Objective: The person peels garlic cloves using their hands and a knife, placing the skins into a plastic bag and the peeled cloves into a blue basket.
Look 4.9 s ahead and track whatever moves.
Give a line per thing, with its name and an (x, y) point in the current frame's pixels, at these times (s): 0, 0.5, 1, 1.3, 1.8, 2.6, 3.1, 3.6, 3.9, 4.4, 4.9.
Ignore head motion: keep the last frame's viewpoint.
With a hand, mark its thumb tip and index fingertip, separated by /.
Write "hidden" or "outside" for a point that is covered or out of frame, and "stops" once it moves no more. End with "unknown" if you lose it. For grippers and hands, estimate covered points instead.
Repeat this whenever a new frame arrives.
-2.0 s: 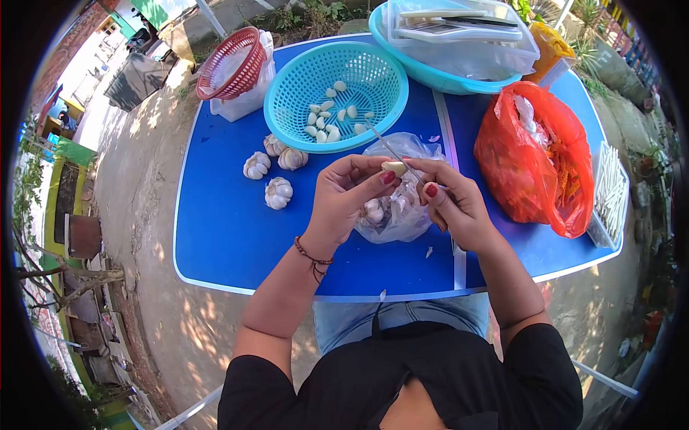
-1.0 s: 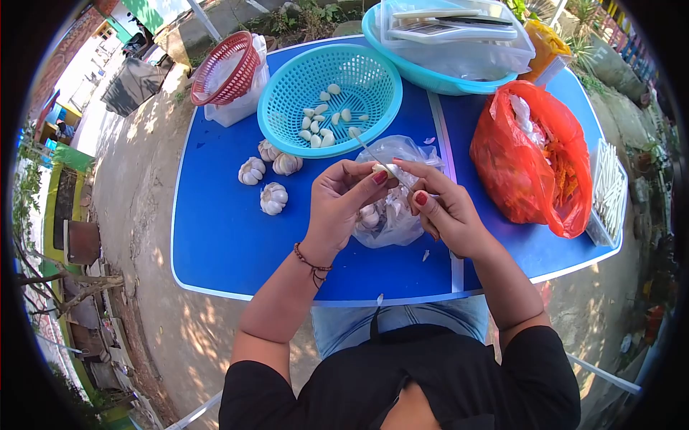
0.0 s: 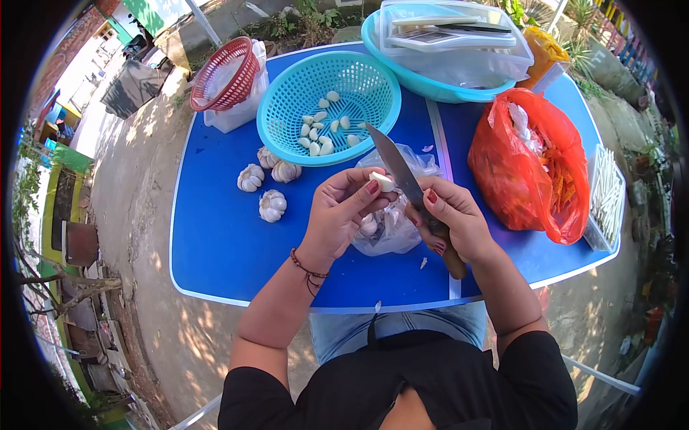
kitchen knife with wooden handle: (416, 198) (407, 202) (404, 190) (406, 187) (413, 194) (406, 198) (409, 199) (409, 200) (412, 198) (413, 197) (402, 199)
left hand: (370, 186)/(380, 173) (374, 194)/(373, 180) (376, 196)/(371, 182) (378, 193)/(373, 179) (373, 186)/(375, 174) (369, 185)/(374, 161) (373, 184)/(375, 165) (370, 181)/(371, 162) (374, 186)/(371, 166) (378, 190)/(377, 169) (378, 194)/(378, 178)
right hand: (430, 192)/(405, 188) (420, 208)/(399, 179) (416, 204)/(400, 174) (421, 200)/(401, 175) (422, 200)/(403, 176) (416, 204)/(396, 176) (420, 202)/(396, 177) (419, 201)/(396, 178) (420, 201)/(398, 175) (421, 198)/(399, 172) (415, 209)/(395, 179)

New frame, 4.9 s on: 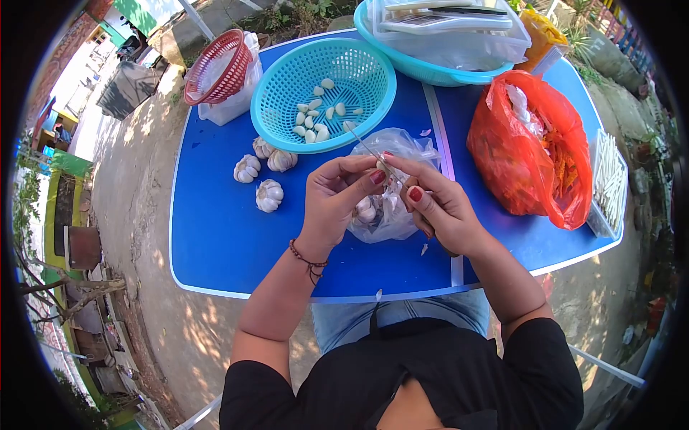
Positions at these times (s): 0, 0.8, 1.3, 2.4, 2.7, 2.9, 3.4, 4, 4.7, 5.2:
kitchen knife with wooden handle: (399, 183) (414, 178) (415, 182) (399, 182) (402, 182) (399, 181) (410, 175) (403, 182) stops
pale garlic clove: (382, 168) (377, 164) (363, 155) (380, 165) (382, 165) (381, 166) (371, 161) (376, 165) stops
left hand: (374, 178)/(374, 163) (374, 177)/(370, 160) (356, 163)/(353, 142) (376, 180)/(373, 161) (378, 178)/(373, 158) (377, 178)/(371, 159) (366, 171)/(359, 151) (369, 177)/(363, 154) stops
right hand: (413, 192)/(391, 163) (420, 180)/(401, 156) (419, 174)/(403, 166) (409, 192)/(391, 163) (413, 188)/(393, 166) (410, 189)/(393, 164) (418, 181)/(401, 156) (415, 189)/(394, 164) (412, 190)/(393, 160) (416, 185)/(395, 161)

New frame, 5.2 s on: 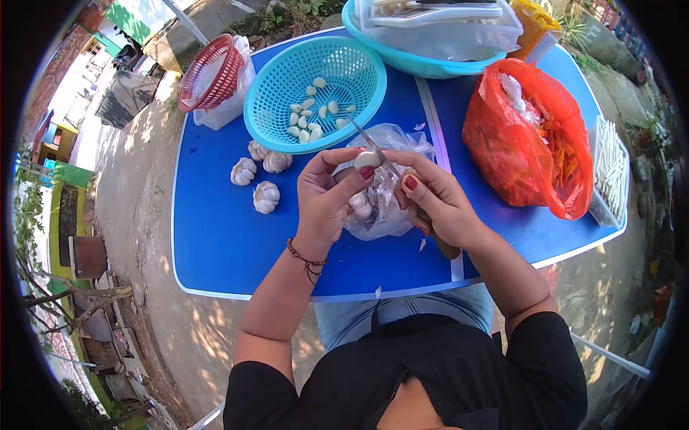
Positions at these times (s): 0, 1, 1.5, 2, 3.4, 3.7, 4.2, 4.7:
kitchen knife with wooden handle: (398, 177) (406, 175) (396, 177) (396, 178) (423, 159) (404, 180) (395, 180) (391, 182)
pale garlic clove: (367, 161) (367, 162) (374, 163) (376, 167) (347, 150) (360, 161) (368, 169) (371, 175)
left hand: (363, 174)/(355, 153) (360, 173)/(355, 151) (369, 176)/(364, 151) (372, 177)/(370, 157) (340, 155)/(342, 139) (360, 165)/(355, 146) (372, 178)/(367, 163) (372, 182)/(366, 172)
right hand: (407, 180)/(385, 157) (410, 174)/(390, 152) (408, 181)/(392, 157) (408, 186)/(388, 158) (430, 153)/(407, 139) (411, 172)/(394, 160) (405, 190)/(384, 163) (403, 192)/(385, 162)

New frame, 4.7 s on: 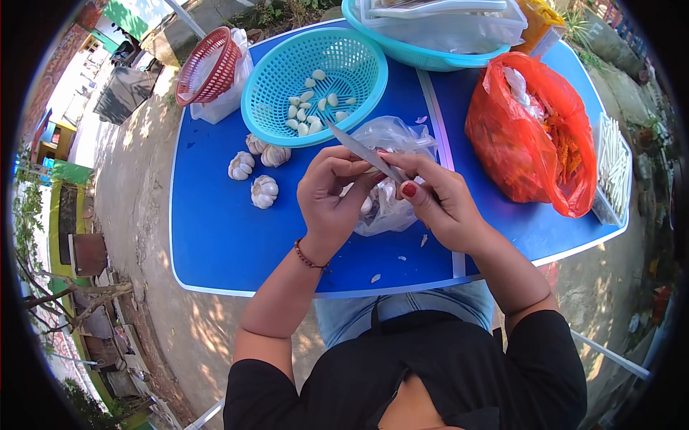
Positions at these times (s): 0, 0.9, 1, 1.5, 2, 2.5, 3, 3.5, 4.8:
kitchen knife with wooden handle: (393, 176) (412, 165) (415, 158) (405, 171) (403, 174) (407, 170) (405, 171) (406, 171) (378, 161)
pale garlic clove: (371, 169) (372, 164) (376, 165) (372, 154) (371, 153) (372, 153) (369, 151) (375, 155) (345, 132)
left hand: (373, 177)/(366, 166) (365, 172)/(367, 149) (365, 174)/(369, 150) (368, 169)/(364, 139) (370, 168)/(364, 141) (368, 164)/(367, 136) (371, 164)/(366, 137) (369, 162)/(370, 143) (339, 149)/(337, 134)
right hand: (405, 187)/(386, 156) (422, 168)/(399, 144) (426, 163)/(404, 138) (413, 170)/(393, 151) (410, 175)/(385, 153) (416, 167)/(390, 146) (414, 170)/(394, 151) (415, 168)/(390, 148) (369, 156)/(354, 132)

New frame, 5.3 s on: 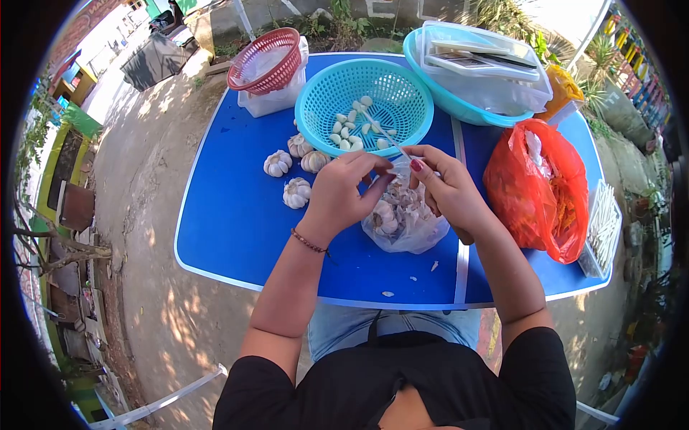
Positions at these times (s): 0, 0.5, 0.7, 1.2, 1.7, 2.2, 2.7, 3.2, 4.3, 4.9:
kitchen knife with wooden handle: (413, 163) (430, 196) (424, 199) (431, 188) (420, 204) (424, 198) (427, 196) (436, 194) (448, 180) (431, 193)
partial garlic bulb: (384, 217) (384, 217) (393, 218) (398, 200) (402, 213) (405, 212) (405, 209) (391, 210) hidden hidden
garlic clove with papery skin: hidden hidden hidden hidden hidden hidden (419, 207) (421, 211) (426, 193) (414, 195)
left hand: (386, 184)/(386, 172) (385, 238)/(397, 214) (395, 230)/(400, 209) (399, 177)/(411, 185) (409, 196)/(406, 206) (416, 198)/(410, 195) (402, 186)/(408, 197) (397, 184)/(400, 199) (413, 203)/(421, 182) (411, 195)/(412, 176)
right hand: (414, 166)/(403, 157) (422, 209)/(422, 198) (419, 213)/(427, 202) (413, 216)/(423, 187) (412, 229)/(419, 205) (422, 224)/(429, 206) (413, 223)/(428, 206) (424, 220)/(428, 210) (432, 196)/(432, 197) (432, 203)/(426, 172)

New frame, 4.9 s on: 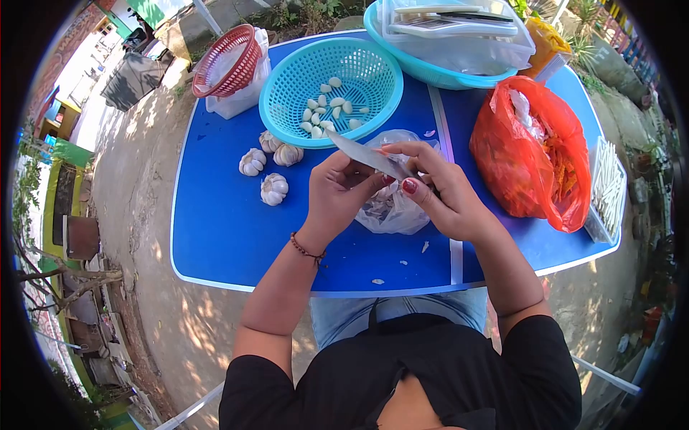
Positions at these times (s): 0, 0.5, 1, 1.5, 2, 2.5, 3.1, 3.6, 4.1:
kitchen knife with wooden handle: (401, 173) (397, 186) (405, 171) (406, 168) (410, 172) (431, 165) (402, 190) stops
right hand: (403, 183)/(392, 150) (402, 199)/(395, 170) (417, 176)/(399, 170) (413, 179)/(404, 160) (418, 172)/(399, 168) (441, 152)/(424, 165) (406, 203)/(402, 167) (408, 200)/(401, 165) (405, 200)/(393, 163)

